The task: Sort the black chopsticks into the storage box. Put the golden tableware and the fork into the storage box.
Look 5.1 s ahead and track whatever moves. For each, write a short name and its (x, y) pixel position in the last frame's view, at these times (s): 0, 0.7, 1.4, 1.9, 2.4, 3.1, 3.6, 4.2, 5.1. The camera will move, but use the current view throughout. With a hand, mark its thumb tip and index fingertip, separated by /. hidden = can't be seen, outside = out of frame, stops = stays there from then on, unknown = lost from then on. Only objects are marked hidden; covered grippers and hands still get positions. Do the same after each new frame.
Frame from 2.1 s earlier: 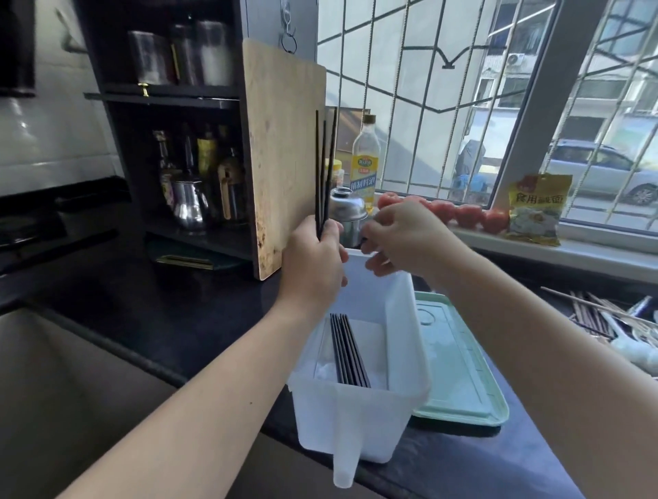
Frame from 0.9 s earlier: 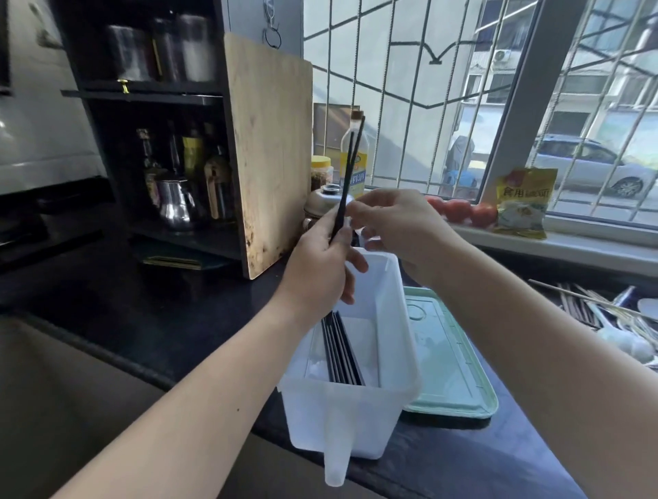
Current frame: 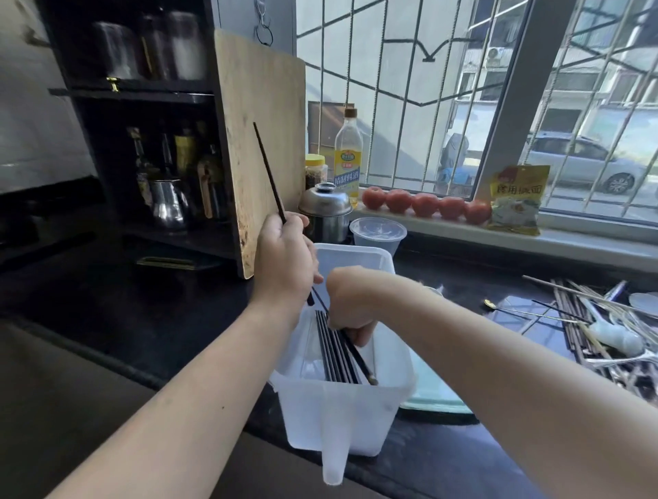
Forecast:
black chopstick: (281, 211) (368, 253) hidden hidden hidden hidden hidden hidden hidden
golden flower-shaped spoon: (519, 313) (519, 313) (519, 313) (519, 313) (527, 312) (580, 309) (552, 307) (565, 332) (571, 336)
left hand: (289, 219)/(307, 225) (284, 204)/(286, 199) (319, 268)/(326, 243) (493, 257)/(513, 261) (514, 306)/(520, 298) (547, 308)/(556, 312) (574, 326)/(590, 333) (552, 345)/(570, 363) (560, 351)/(574, 369)
right hand: (330, 313)/(337, 320) (370, 270)/(370, 278) (366, 266)/(356, 278) (564, 358)/(547, 362) (582, 357)/(565, 345) (619, 351)/(628, 321) (590, 361)/(575, 353) outside outside

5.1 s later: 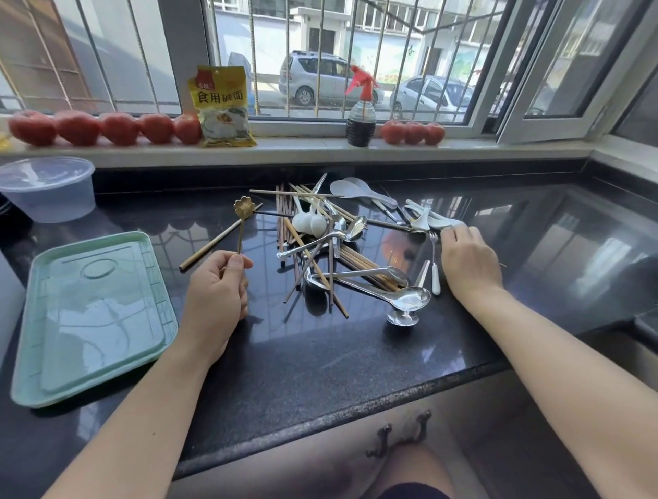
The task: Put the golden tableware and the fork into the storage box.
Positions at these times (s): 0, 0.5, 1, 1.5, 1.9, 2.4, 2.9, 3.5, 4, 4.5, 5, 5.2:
golden flower-shaped spoon: (241, 239) (241, 239) (240, 241) hidden outside outside outside outside stops
golden flower-shaped spoon: (419, 242) (418, 232) (429, 229) outside outside outside stops
small white-handled fork: (435, 268) (435, 268) (435, 268) (435, 268) (435, 268) (435, 268) (435, 268) (435, 268) (435, 268) (435, 268) (427, 285) (428, 273)
left hand: (236, 257)/(251, 268) (235, 256)/(250, 269) (242, 257)/(254, 267) outside outside outside outside outside (154, 240)/(197, 231) (250, 305)/(265, 267) (252, 303)/(269, 275) (255, 303)/(271, 277)
right hand: (461, 252)/(454, 248) (450, 248)/(431, 219) (455, 246)/(447, 238) outside outside outside outside outside (275, 210)/(263, 216) (423, 271)/(447, 291) (424, 292)/(443, 307) (433, 282)/(446, 289)

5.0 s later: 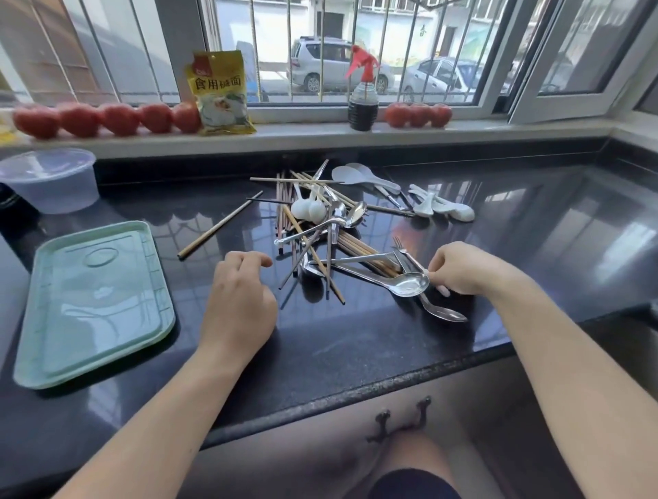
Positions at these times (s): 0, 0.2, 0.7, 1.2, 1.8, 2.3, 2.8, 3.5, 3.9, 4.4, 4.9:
small white-handled fork: (419, 268) (421, 256) (344, 246) (245, 233) (235, 229) (113, 186) hidden outside outside hidden hidden
small white-handled fork: (389, 197) (389, 197) (389, 197) (384, 194) (325, 183) (213, 164) outside outside outside outside outside
left hand: (247, 289)/(265, 261) (251, 289)/(267, 263) (274, 275)/(278, 281) (233, 246)/(247, 264) (233, 240)/(249, 254) (154, 209)/(168, 207) outside outside outside outside outside
right hand: (425, 277)/(444, 293) (435, 267)/(447, 274) (311, 254)/(318, 263) (398, 203)/(403, 202) (396, 189)/(406, 195) (260, 97)/(254, 116) outside outside outside outside outside

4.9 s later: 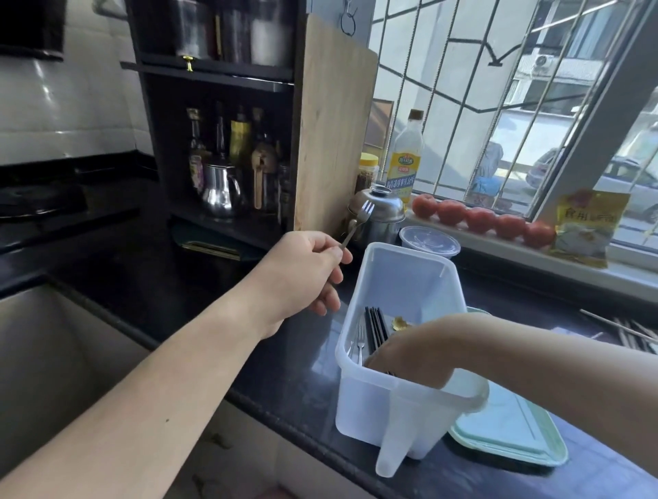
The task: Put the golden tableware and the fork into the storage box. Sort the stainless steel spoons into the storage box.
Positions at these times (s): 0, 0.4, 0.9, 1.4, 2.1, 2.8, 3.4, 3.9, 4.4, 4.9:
small white-handled fork: (343, 245) (351, 243) (409, 249) (402, 303) (374, 355) hidden hidden hidden hidden hidden
left hand: (329, 250)/(346, 265) (336, 244)/(354, 258) (392, 236)/(408, 260) (358, 252)/(374, 245) (359, 266)/(377, 271) outside outside (621, 408)/(631, 411) (615, 403)/(626, 401) (623, 390)/(653, 399)
right hand: (411, 380)/(377, 379) (394, 351)/(368, 353) (420, 179)/(407, 180) (397, 263)/(396, 266) (412, 279)/(390, 280) outside outside outside outside outside

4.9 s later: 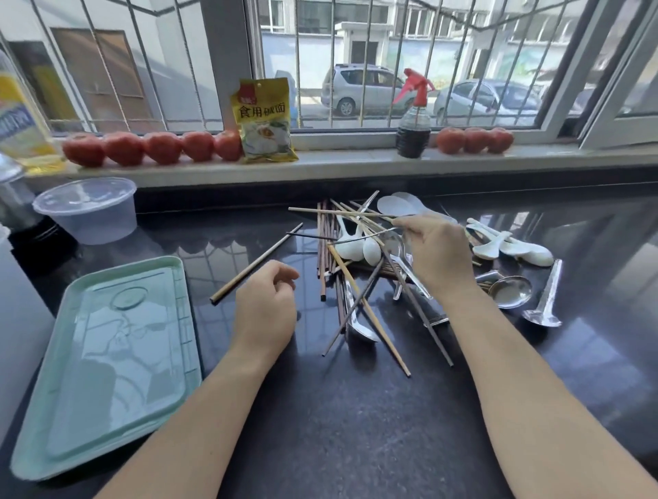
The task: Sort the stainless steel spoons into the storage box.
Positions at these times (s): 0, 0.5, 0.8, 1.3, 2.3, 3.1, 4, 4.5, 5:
slim steel spoon with patterned handle: (372, 235) (276, 252) (274, 250) (268, 248) hidden (252, 276) (298, 292) (271, 300) (282, 305)
stainless steel spoon: (409, 274) (409, 274) (411, 274) (412, 250) (266, 257) (266, 257) (318, 285) (330, 282) (333, 289)
stainless steel spoon: (353, 311) (353, 311) (353, 311) (353, 311) hidden (415, 255) (332, 284) (341, 285) (343, 291)
left hand: (277, 280)/(299, 275) (273, 253)/(285, 270) (271, 256)/(288, 263) (268, 252)/(287, 260) (269, 256)/(288, 249) (272, 263)/(281, 248) (326, 284)/(344, 286) (298, 278)/(317, 287) (314, 283)/(331, 290)
right hand: (411, 231)/(394, 222) (417, 211)/(412, 209) (399, 258)/(411, 266) (429, 233)/(429, 250) (274, 289)/(267, 262) (442, 185)/(424, 195) (352, 223)/(339, 224) (366, 226)/(359, 227) (365, 230)/(359, 231)

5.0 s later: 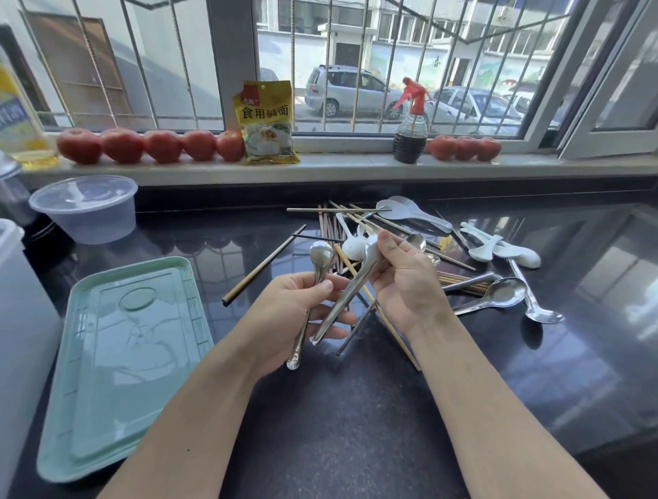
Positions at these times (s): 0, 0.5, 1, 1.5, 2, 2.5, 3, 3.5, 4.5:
slim steel spoon with patterned handle: (308, 306) (316, 289) (307, 278) (305, 273) (297, 263) (300, 266) (299, 281) (307, 313) (304, 319)
stainless steel spoon: (350, 290) (345, 287) (338, 269) (328, 266) (317, 251) (331, 249) (339, 260) (344, 284) (324, 278)
stainless steel spoon: (353, 291) (347, 288) (340, 271) (331, 267) (319, 252) (333, 250) (341, 263) (347, 287) (327, 279)
stainless steel spoon: (407, 268) (407, 268) (407, 268) (407, 268) (431, 232) (374, 200) (340, 234) (345, 278) (336, 275)
left hand: (330, 284)/(348, 290) (333, 302)/(349, 292) (296, 286)/(325, 278) (285, 294)/(307, 280) (283, 273)/(305, 265) (304, 270)/(325, 255) (316, 290)/(331, 268) (330, 291)/(353, 283) (329, 283)/(343, 293)
right hand: (378, 233)/(372, 234) (370, 237)/(363, 235) (413, 232)/(390, 235) (442, 223)/(441, 231) (447, 195)/(447, 207) (392, 168)/(388, 177) (380, 193)/(381, 205) (364, 237)/(367, 219) (503, 264)/(513, 261)

